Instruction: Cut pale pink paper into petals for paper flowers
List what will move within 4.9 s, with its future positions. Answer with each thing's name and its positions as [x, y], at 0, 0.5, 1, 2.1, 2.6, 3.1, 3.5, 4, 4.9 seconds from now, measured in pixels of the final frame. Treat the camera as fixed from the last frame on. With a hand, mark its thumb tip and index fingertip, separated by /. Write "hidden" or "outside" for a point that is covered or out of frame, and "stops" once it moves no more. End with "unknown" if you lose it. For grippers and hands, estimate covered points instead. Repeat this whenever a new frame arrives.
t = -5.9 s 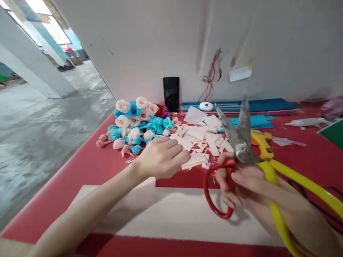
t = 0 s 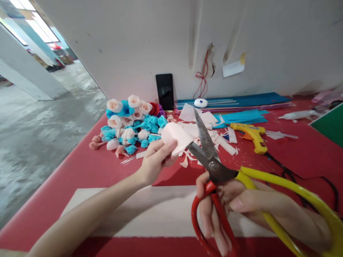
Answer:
scissors with red and yellow handles: [215, 168] [213, 169] [212, 171] [213, 162] [201, 158] stops
small pale pink paper petal: [176, 138] [182, 145] [183, 145] [173, 132] [180, 148] [194, 170] [206, 185] [209, 172] [198, 177]
left hand: [177, 140]/[170, 161] [178, 148]/[177, 166] [177, 149]/[175, 167] [175, 135]/[168, 152] [180, 150]/[187, 154] [190, 165]/[191, 171] [197, 177]/[191, 181] [196, 183]/[200, 188] [160, 188]/[167, 190]
right hand: [230, 207]/[206, 209] [209, 192]/[200, 190] [207, 188]/[201, 207] [217, 170]/[218, 172] unknown

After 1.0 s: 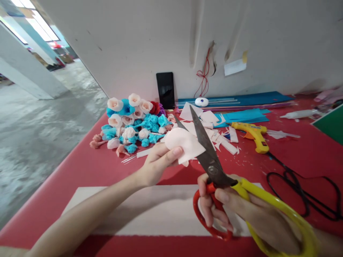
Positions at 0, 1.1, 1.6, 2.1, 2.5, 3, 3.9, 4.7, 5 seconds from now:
scissors with red and yellow handles: [214, 170] [214, 162] [202, 158] stops
small pale pink paper petal: [184, 144] [174, 131] [181, 147] [195, 169] [207, 185] [210, 171] [199, 176] [165, 183] [164, 183]
left hand: [178, 148]/[176, 166] [176, 134]/[169, 151] [181, 149]/[188, 154] [192, 164]/[192, 171] [198, 176]/[192, 180] [197, 182]/[202, 187] [161, 187]/[168, 189] [149, 199]/[156, 196] [139, 192]/[149, 184]
right hand: [209, 187]/[203, 207] [218, 170]/[219, 172] unknown

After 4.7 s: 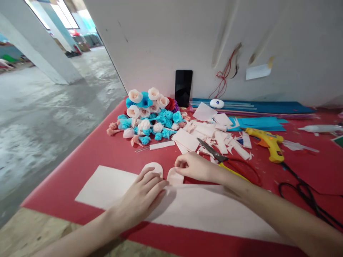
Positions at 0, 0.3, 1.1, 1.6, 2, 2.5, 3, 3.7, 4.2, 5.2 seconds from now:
small pale pink paper petal: [175, 177] [173, 177] [168, 177] stops
folded pale pink paper rectangle: [186, 140] [186, 140] [186, 140] [186, 140] [186, 140] [186, 140] [186, 140] [184, 141] [195, 139] [217, 169]
left hand: [162, 189]/[169, 187] [154, 181]/[163, 175] [149, 175]/[156, 176] [148, 179]/[160, 176] [140, 164]/[147, 159] [146, 168]/[151, 167] [146, 167]/[151, 167] [150, 184]/[152, 189] [160, 176]/[163, 164] [216, 162]/[222, 142]
right hand: [174, 169]/[176, 170] [173, 173]/[175, 173] [173, 174]/[173, 180] [168, 169]/[167, 168] [197, 139]/[192, 142] [194, 159]/[196, 159] [218, 137]/[213, 139] [185, 148]/[185, 140] [208, 140]/[198, 139] [236, 168]/[244, 177]

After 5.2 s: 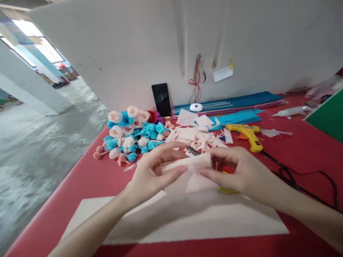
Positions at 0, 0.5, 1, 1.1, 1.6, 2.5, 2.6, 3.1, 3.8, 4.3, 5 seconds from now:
folded pale pink paper rectangle: [189, 173] [192, 173] [194, 173] [193, 173] [191, 169] [193, 197] [195, 201] [202, 218] [200, 203] [188, 180] [182, 176]
left hand: [184, 168]/[185, 148] [181, 169]/[195, 163] [185, 173]/[200, 171] [185, 174]/[200, 171] [187, 170]/[192, 163] [203, 192]/[190, 204] [205, 193]/[183, 200] [210, 215]/[198, 220] [204, 196]/[216, 198] [192, 174]/[200, 168] [184, 169]/[191, 165]
right hand: [201, 170]/[209, 177] [199, 167]/[202, 178] [203, 170]/[196, 176] [201, 171]/[198, 178] [206, 161]/[207, 174] [201, 177]/[203, 187] [200, 181]/[205, 190] [208, 190]/[212, 195] [197, 173]/[194, 179] [199, 173]/[203, 178] [199, 172]/[190, 172]

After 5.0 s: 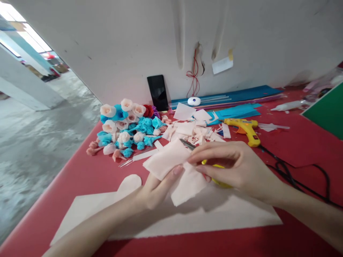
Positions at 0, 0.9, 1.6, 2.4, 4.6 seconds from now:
folded pale pink paper rectangle: [177, 171] [183, 179] [182, 177] [193, 191] [188, 158]
left hand: [181, 164]/[188, 160] [187, 169]/[195, 167] [184, 169]/[193, 174] [184, 166]/[169, 180] unknown
right hand: [196, 167]/[187, 167] [199, 173]/[188, 128] [207, 143]/[190, 146] [195, 165]/[192, 182] [199, 147]/[206, 151]

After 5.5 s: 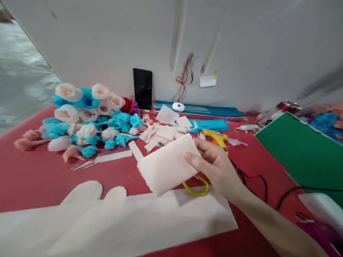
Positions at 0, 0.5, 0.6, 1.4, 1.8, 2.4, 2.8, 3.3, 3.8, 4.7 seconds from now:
folded pale pink paper rectangle: [169, 165] [174, 159] [169, 162] [171, 175] [170, 180] [170, 192] [168, 199] [171, 223] [167, 227] [162, 209]
right hand: [185, 153]/[185, 157] [191, 153]/[190, 157] [186, 157]/[189, 164] [186, 161]/[177, 160] [191, 166]/[178, 171] [194, 174]/[180, 187] [194, 180]/[179, 198] [198, 217]/[182, 227] [178, 213]/[187, 236] [169, 194]/[177, 205]

